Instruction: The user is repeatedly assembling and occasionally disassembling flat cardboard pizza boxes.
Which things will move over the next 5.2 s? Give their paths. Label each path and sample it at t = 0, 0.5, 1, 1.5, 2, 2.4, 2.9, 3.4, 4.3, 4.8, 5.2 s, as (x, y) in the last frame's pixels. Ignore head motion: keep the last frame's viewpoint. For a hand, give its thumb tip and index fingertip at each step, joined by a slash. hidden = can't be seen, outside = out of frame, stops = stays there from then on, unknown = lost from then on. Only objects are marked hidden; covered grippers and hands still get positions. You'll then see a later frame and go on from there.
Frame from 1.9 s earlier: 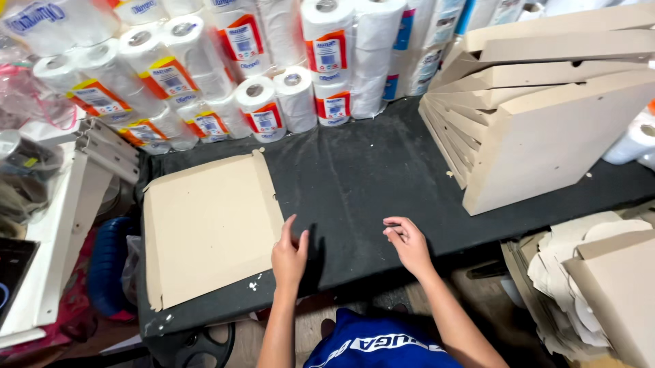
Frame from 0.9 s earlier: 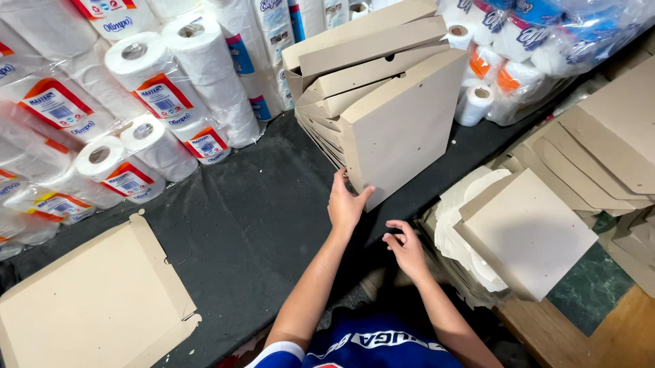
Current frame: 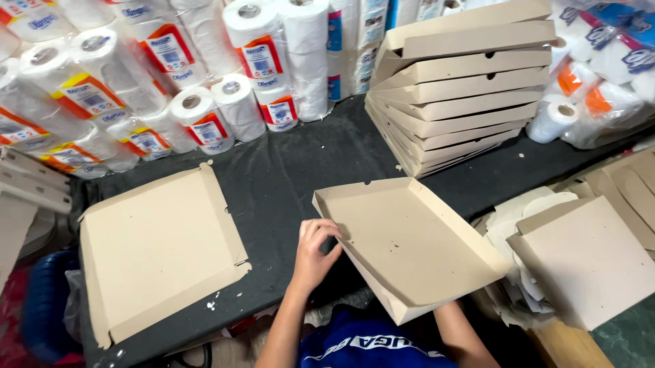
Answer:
brown cardboard pizza box tray: (407, 243) (261, 234) (233, 246) (232, 244) (250, 237) (259, 235) (272, 228) (289, 216) (298, 217) (272, 227) (282, 224)
left hand: (344, 242)/(338, 238) (243, 280)/(249, 279) (236, 308)/(237, 302) (287, 293)/(289, 287) (307, 281)/(307, 284) (315, 276)/(316, 280) (311, 284)/(306, 276) (259, 296)/(254, 284) (309, 296)/(315, 288) (310, 292)/(313, 289) (300, 285)/(292, 277)
right hand: (400, 238)/(401, 229) (341, 251)/(344, 238) (319, 261)/(316, 246) (304, 272)/(309, 252) (316, 272)/(322, 251) (324, 268)/(330, 248) (353, 243)/(348, 239) (370, 225)/(378, 216) (329, 276)/(327, 257) (319, 280)/(321, 253) (350, 256)/(341, 243)

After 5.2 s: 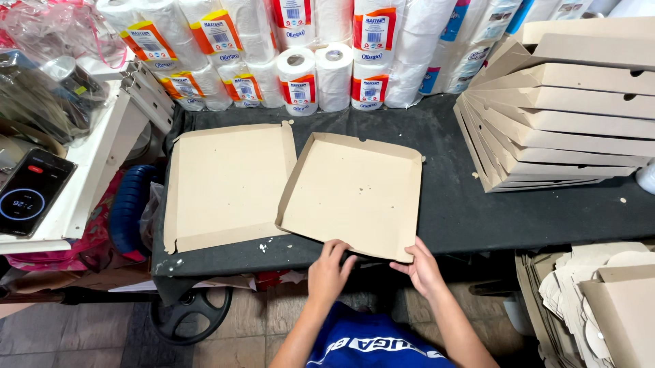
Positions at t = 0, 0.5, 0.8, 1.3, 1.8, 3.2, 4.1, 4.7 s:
brown cardboard pizza box tray: (353, 196) (360, 186) (380, 191) (385, 196) (386, 201) (377, 200) stops
left hand: (354, 258)/(348, 249) (330, 244)/(325, 245) (376, 261)/(372, 262) (364, 270)/(374, 272) (373, 280)/(368, 260) (361, 265)/(358, 264) (356, 271)/(353, 265) (342, 262)/(355, 249)
right hand: (406, 248)/(399, 233) (410, 238)/(409, 228) (382, 248)/(384, 235) (407, 247)/(404, 238) (408, 251)/(407, 243) (428, 236)/(411, 232) (437, 236)/(422, 228) (445, 223)/(422, 219)

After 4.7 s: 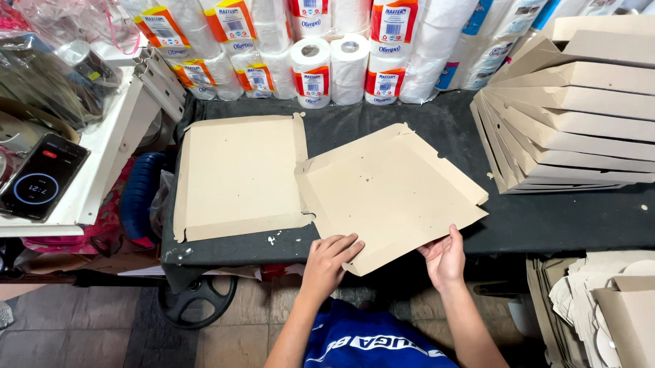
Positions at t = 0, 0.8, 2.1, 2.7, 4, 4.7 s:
brown cardboard pizza box tray: (387, 198) (349, 146) (253, 177) (252, 175) (240, 175) (240, 175)
left hand: (350, 258)/(364, 245) (263, 244)/(260, 237) (211, 232)/(211, 254) (209, 230)/(205, 252) (361, 237)/(357, 244) (524, 89)/(528, 66)
right hand: (457, 223)/(433, 217) (382, 237)/(388, 212) (315, 220)/(310, 206) (310, 216)/(307, 202) (384, 239)/(380, 227) (460, 241)/(456, 229)

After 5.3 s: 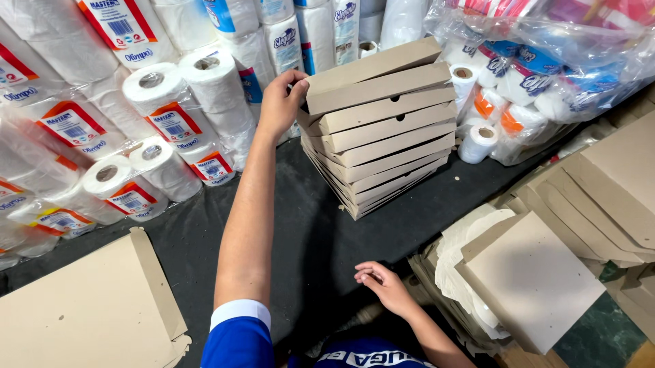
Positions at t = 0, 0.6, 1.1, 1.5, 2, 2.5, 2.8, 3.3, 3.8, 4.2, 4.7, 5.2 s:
brown cardboard pizza box tray: (370, 66) (395, 76) (287, 163) (205, 244) (199, 283) (187, 296) (175, 305) (173, 310) (192, 298) (197, 307) (202, 309) (205, 303)
left hand: (303, 82)/(309, 85) (263, 112)/(271, 111) (168, 264)/(174, 255) (143, 351)/(144, 340) outside outside (229, 365)/(227, 356) outside outside outside outside outside
right hand: (362, 277)/(355, 270) (347, 288)/(342, 280) (331, 288)/(324, 285) (284, 316)/(279, 312) (282, 302)/(277, 303) (271, 307)/(267, 307) (252, 337)/(255, 321) (250, 348)/(250, 329) (291, 307)/(283, 302) (233, 355)/(238, 334) (253, 343)/(251, 337) (249, 358)/(252, 337)

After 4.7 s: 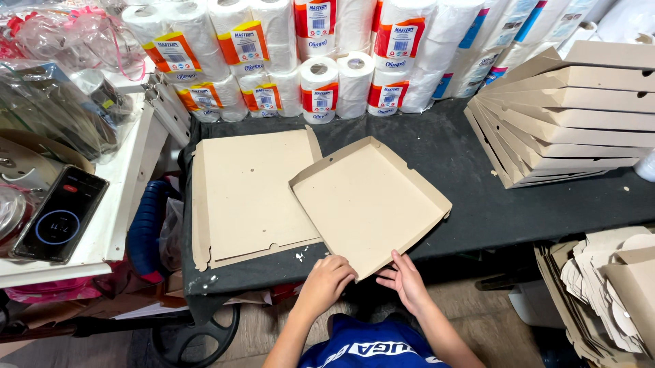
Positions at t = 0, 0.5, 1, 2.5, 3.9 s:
brown cardboard pizza box tray: (368, 206) (369, 204) (383, 205) (411, 200) (400, 209)
left hand: (353, 276)/(352, 279) (360, 273)/(369, 272) (353, 244)/(357, 243) (378, 271)/(384, 270) (384, 252)/(373, 248)
right hand: (394, 253)/(387, 249) (389, 262)/(389, 249) (426, 254)/(419, 240) (449, 237)/(439, 238) (447, 242)/(445, 239)

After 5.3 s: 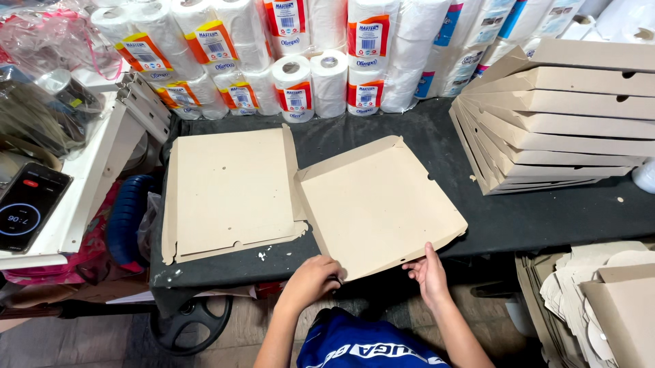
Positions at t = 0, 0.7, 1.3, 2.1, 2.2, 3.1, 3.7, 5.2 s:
brown cardboard pizza box tray: (379, 209) (378, 206) (385, 209) (379, 179) (359, 166) (272, 220) (232, 190) (235, 197)
left hand: (339, 288)/(341, 279) (345, 271)/(345, 277) (337, 264)/(352, 256) (263, 269)/(249, 247) (256, 266)/(250, 255) (221, 274)/(201, 275) (191, 241)/(166, 247) (195, 231)/(179, 219)
right hand: (428, 243)/(416, 245) (416, 247)/(412, 248) (437, 236)/(419, 229) (386, 247)/(393, 234) (385, 250)/(386, 235) (339, 236)/(342, 226) (294, 220)/(308, 196) (291, 230)/(297, 218)

